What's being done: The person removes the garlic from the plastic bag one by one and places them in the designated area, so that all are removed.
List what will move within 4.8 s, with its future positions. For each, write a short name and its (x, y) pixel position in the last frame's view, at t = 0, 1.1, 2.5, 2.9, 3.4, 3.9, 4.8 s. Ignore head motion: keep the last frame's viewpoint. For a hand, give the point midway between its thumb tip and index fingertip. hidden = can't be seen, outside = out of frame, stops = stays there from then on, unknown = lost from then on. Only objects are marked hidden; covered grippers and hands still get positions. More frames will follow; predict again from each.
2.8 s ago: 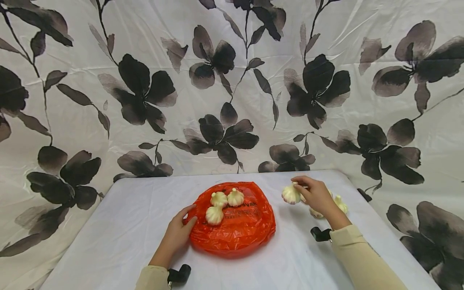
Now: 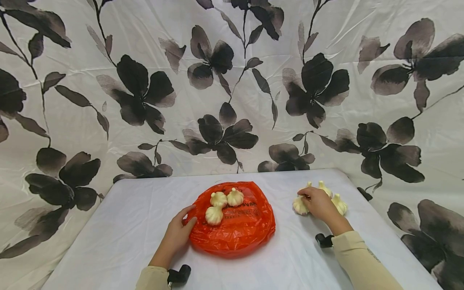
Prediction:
right hand: (292, 195) (272, 186) (241, 173) (236, 174) (229, 181) (227, 190) (227, 190)

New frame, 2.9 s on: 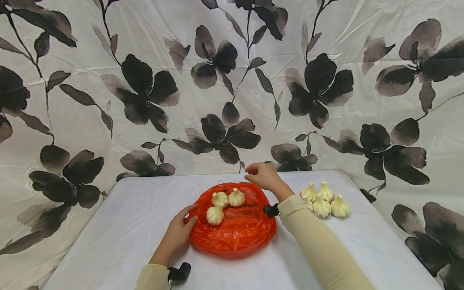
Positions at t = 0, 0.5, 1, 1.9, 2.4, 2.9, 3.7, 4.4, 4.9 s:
white garlic bulb: (236, 198) (236, 198) (236, 198) (236, 199) (236, 198) (237, 197) (242, 198) (250, 193) (262, 194)
right hand: (238, 174) (231, 181) (229, 189) (229, 190) (230, 189) (230, 188) (233, 187) (243, 180) (254, 181)

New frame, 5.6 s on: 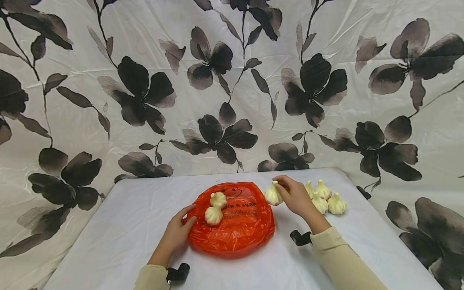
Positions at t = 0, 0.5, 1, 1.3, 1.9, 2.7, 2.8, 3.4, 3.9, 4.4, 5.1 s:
white garlic bulb: (273, 194) (285, 198) (295, 205) (301, 210) (309, 218) (316, 219) stops
right hand: (266, 182) (279, 187) (288, 195) (296, 201) (302, 208) (309, 209) (308, 209) (309, 209) (300, 203) (284, 198) (263, 188)

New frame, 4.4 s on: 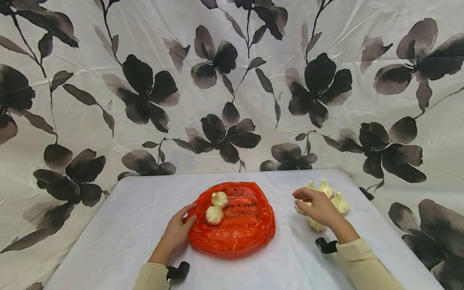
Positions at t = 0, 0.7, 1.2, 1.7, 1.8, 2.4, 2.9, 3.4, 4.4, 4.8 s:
right hand: (286, 198) (265, 188) (254, 183) (242, 179) (240, 178) (229, 181) (221, 192) (216, 204) (212, 209) (212, 208)

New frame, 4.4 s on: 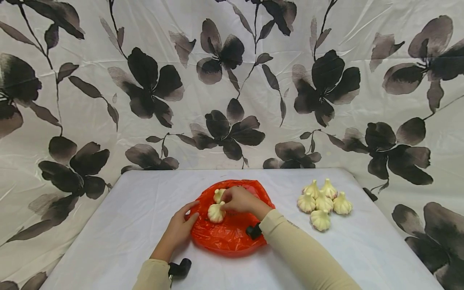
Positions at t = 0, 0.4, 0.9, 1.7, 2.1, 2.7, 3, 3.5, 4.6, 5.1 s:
white garlic bulb: (216, 213) (218, 212) (223, 211) (239, 202) (248, 197) (264, 194) (273, 194) (289, 192) (322, 192) (331, 196)
right hand: (214, 206) (214, 205) (218, 202) (234, 192) (243, 186) (258, 184) (267, 184) (283, 182) (318, 180) (327, 185)

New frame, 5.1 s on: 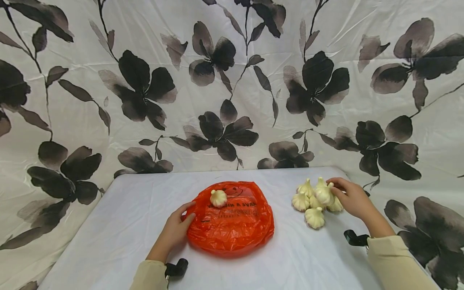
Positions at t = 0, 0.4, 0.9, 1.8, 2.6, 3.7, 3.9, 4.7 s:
white garlic bulb: (324, 194) (329, 202) (333, 209) (334, 216) stops
right hand: (320, 183) (323, 191) (326, 199) (327, 208) (327, 203) (293, 184) (283, 182) (244, 177)

